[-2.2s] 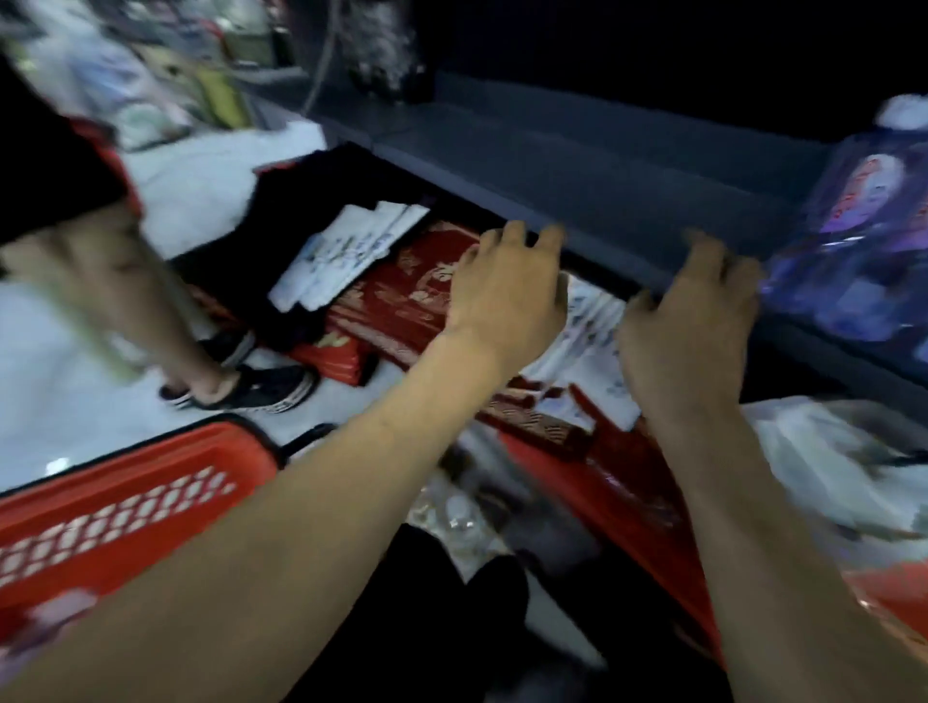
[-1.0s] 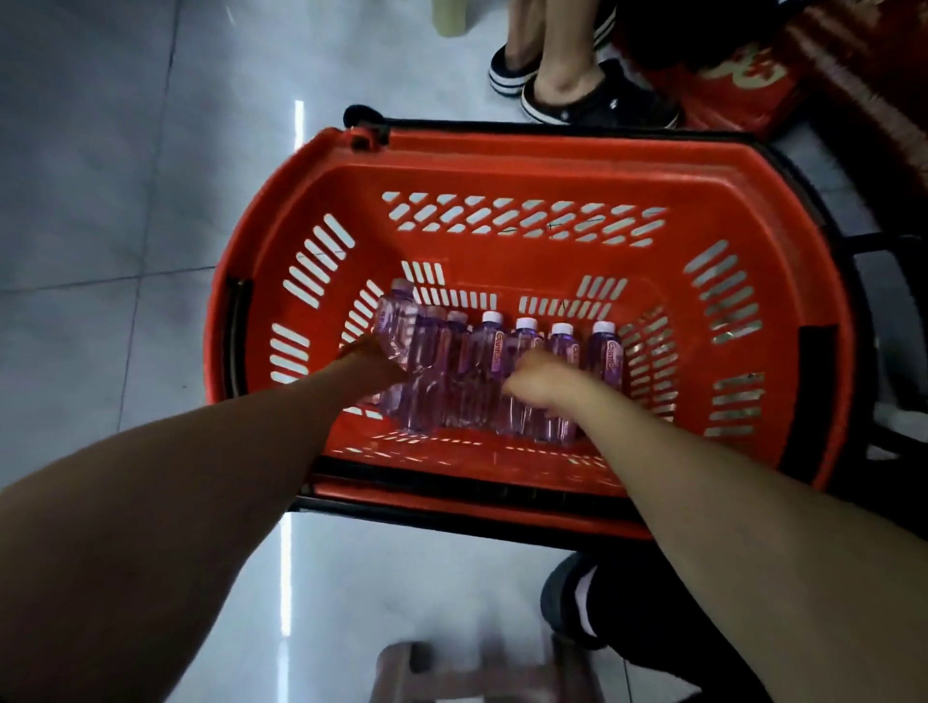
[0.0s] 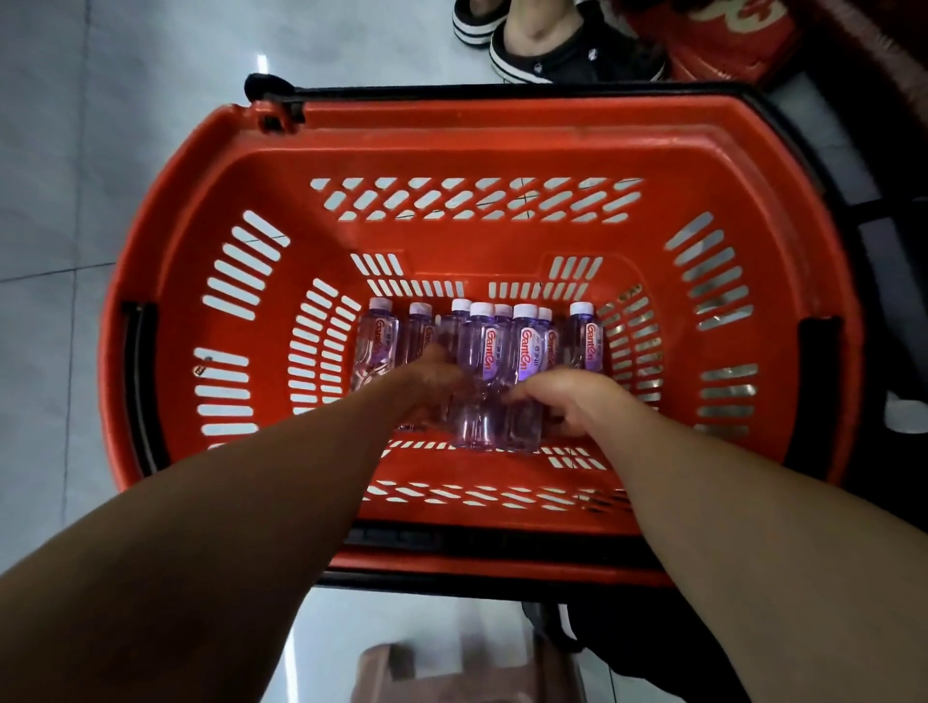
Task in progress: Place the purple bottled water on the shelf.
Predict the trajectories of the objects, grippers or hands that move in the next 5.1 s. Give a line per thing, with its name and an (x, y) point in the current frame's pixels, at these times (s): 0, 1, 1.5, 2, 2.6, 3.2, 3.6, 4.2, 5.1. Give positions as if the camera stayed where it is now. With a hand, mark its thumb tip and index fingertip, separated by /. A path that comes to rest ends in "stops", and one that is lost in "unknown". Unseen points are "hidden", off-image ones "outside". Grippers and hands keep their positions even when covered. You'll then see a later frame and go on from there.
purple Ganten water bottle: (480, 377) (920, 203) hidden hidden hidden hidden hidden hidden hidden
purple Ganten water bottle: (525, 377) (758, 219) hidden hidden hidden hidden hidden hidden hidden
left hand: (482, 387)/(483, 386) (709, 268)/(674, 214) unknown
right hand: (503, 406)/(508, 395) (683, 282)/(682, 232) unknown

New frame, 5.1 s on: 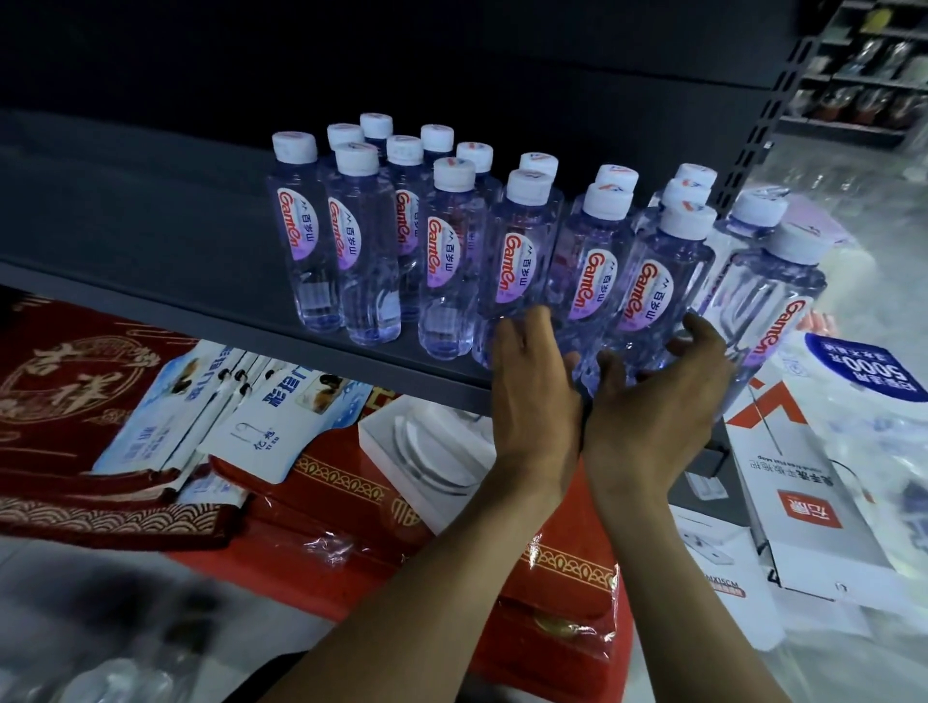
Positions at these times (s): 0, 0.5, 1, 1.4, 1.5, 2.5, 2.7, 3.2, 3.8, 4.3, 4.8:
left hand: (570, 356)/(551, 317) (603, 375)/(559, 325) (574, 367)/(550, 319) (116, 416)/(74, 332) outside unknown
right hand: (608, 348)/(688, 311) (703, 392)/(767, 355) (694, 406)/(747, 366) (251, 445)/(267, 376) outside outside outside outside outside outside unknown

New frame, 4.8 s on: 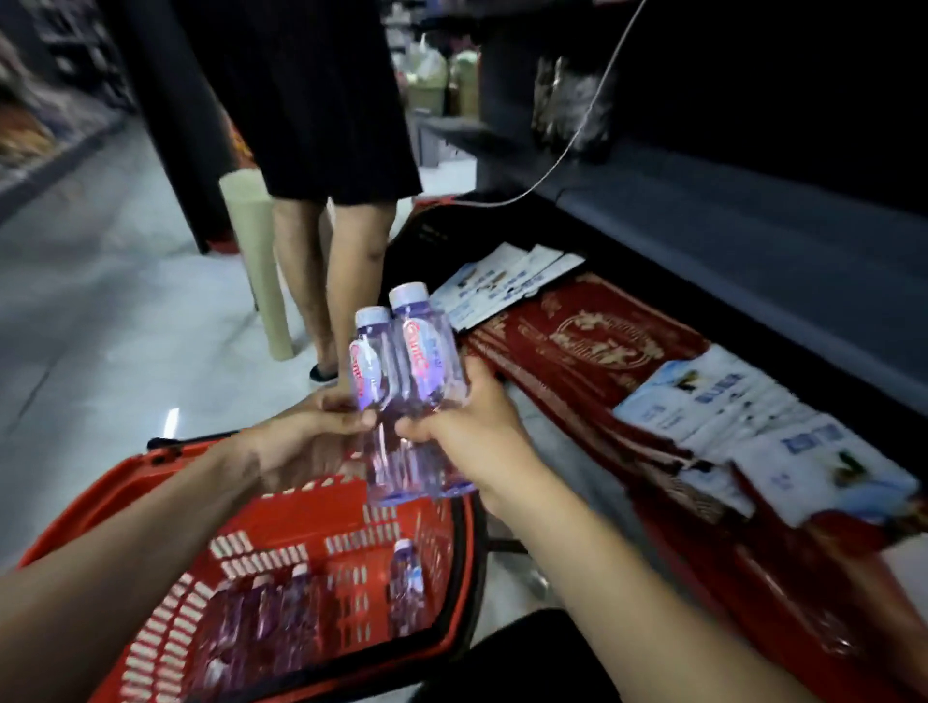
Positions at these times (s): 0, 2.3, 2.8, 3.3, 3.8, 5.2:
purple Ganten water bottle: (380, 406) outside outside outside stops
purple Ganten water bottle: (432, 388) hidden hidden outside stops
left hand: (384, 435)/(404, 405) (925, 338)/(900, 284) outside/(906, 280) (884, 343)/(883, 294) (499, 364)/(491, 313) (259, 641)/(249, 639)

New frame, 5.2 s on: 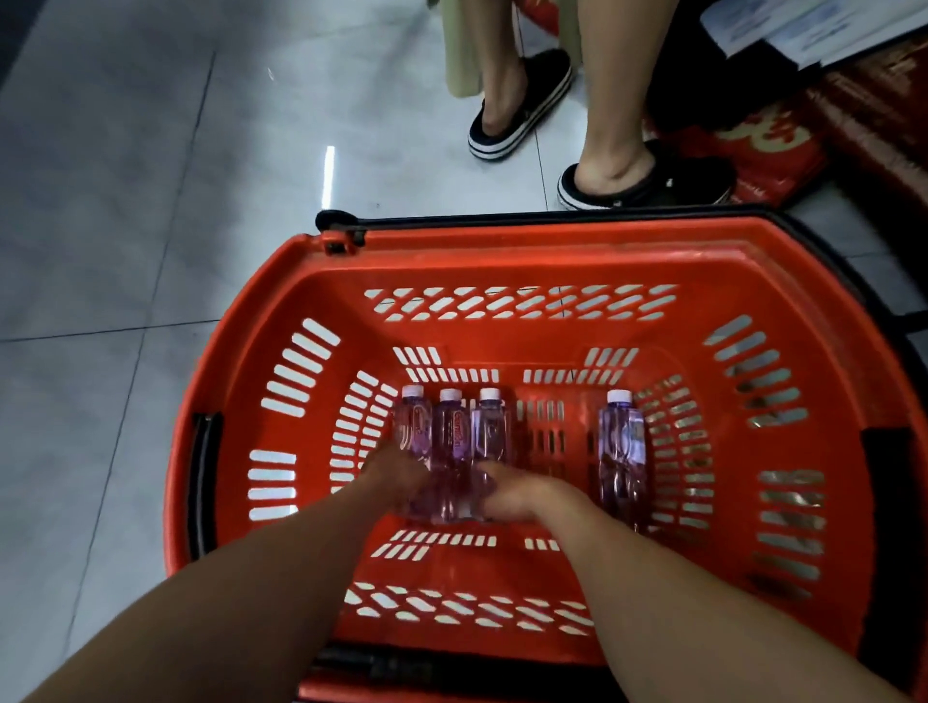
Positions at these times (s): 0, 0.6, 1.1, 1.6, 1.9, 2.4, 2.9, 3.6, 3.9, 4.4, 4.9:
purple Ganten water bottle: (413, 449) (483, 473) (509, 428) hidden hidden hidden hidden hidden hidden hidden hidden
purple Ganten water bottle: (492, 452) (531, 470) (594, 404) hidden hidden hidden hidden hidden hidden hidden hidden
left hand: (451, 470)/(438, 457) (496, 509)/(498, 481) (523, 457)/(527, 389) unknown
right hand: (472, 506)/(472, 486) (521, 513)/(523, 506) (550, 426)/(544, 398) unknown

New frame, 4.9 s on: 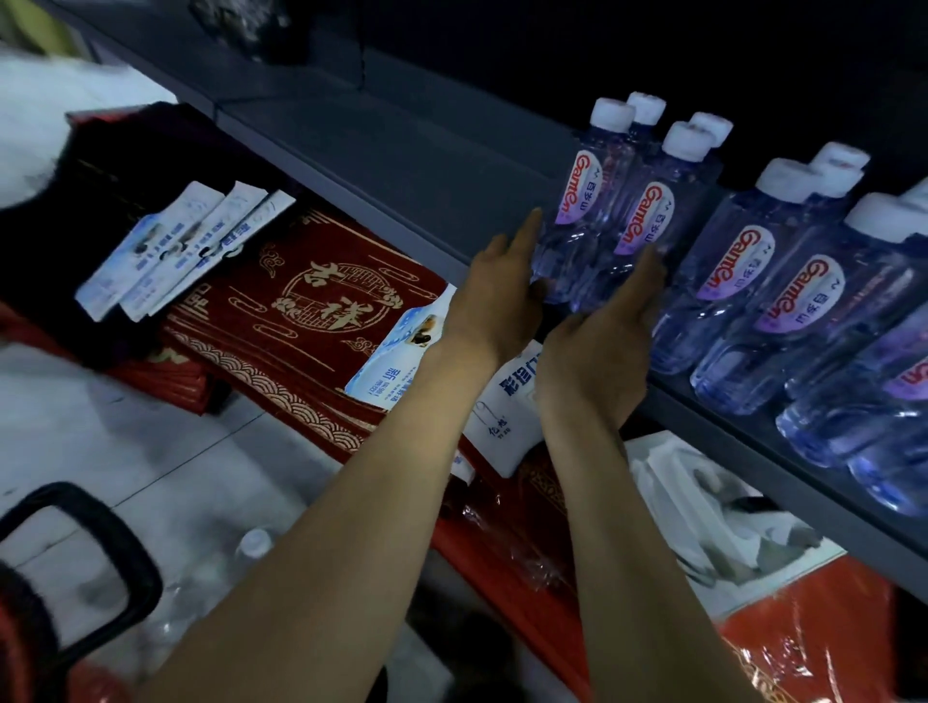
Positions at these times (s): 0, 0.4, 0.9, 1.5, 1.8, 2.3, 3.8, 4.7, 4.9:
purple Ganten water bottle: outside outside outside outside outside outside (160, 499) (721, 288) (718, 294)
purple Ganten water bottle: outside outside outside outside outside outside (318, 488) (806, 346) (800, 336)
left hand: (544, 282)/(534, 206) (315, 345)/(312, 246) outside outside outside outside (181, 553)/(203, 399) (685, 341)/(683, 263) (683, 346)/(679, 270)
right hand: (597, 309)/(672, 239) (414, 311)/(422, 236) outside outside outside outside (229, 605)/(289, 406) (739, 372)/(876, 333) (736, 362)/(873, 326)

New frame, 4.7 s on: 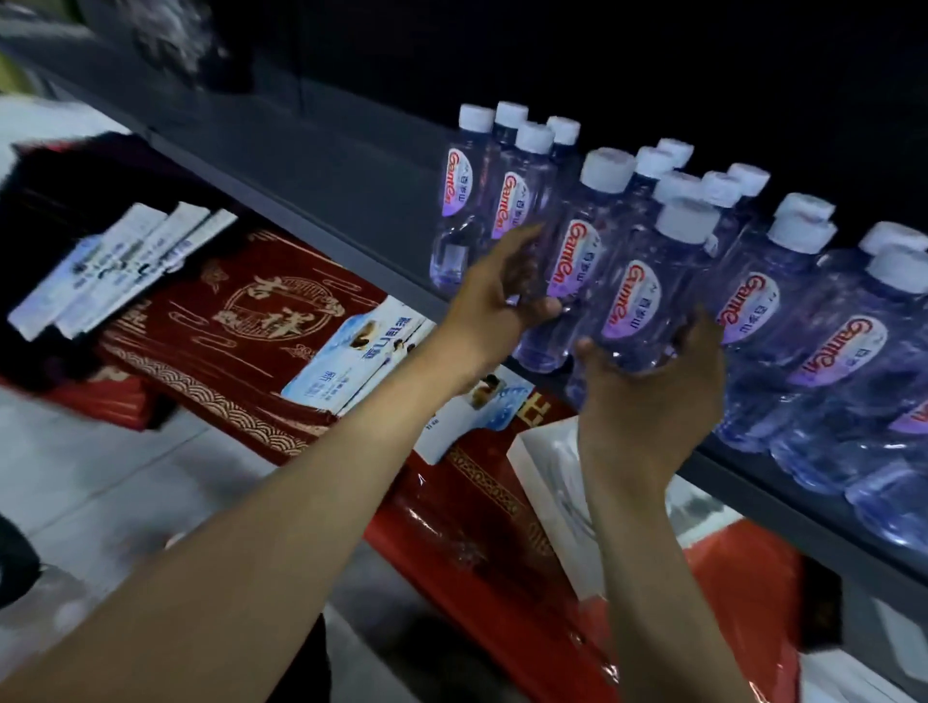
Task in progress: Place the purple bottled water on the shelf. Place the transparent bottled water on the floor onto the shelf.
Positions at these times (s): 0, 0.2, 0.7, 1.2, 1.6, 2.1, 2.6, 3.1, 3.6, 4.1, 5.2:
purple Ganten water bottle: (642, 304) (640, 297) (658, 293) (658, 287) (653, 273) (632, 295) (632, 295) (632, 295) (632, 295) (632, 295) hidden
clear bottle with a floral label: (264, 592) (264, 592) (264, 592) (264, 592) (264, 592) (264, 592) (264, 592) (264, 592) (262, 595) (297, 507) hidden
left hand: (549, 309)/(544, 241) (549, 314)/(545, 248) (558, 301)/(546, 238) (550, 327)/(546, 256) (549, 320)/(541, 247) (545, 316)/(534, 250) (329, 371)/(333, 337) (205, 587)/(210, 549) (261, 608)/(256, 577) (255, 548)/(290, 474) unknown
right hand: (584, 328)/(685, 286) (583, 320)/(685, 281) (593, 323)/(689, 284) (586, 356)/(694, 304) (582, 340)/(686, 293) (584, 364)/(673, 313) (418, 365)/(454, 324) (264, 543)/(258, 498) (235, 628)/(254, 565) (274, 543)/(289, 471) unknown

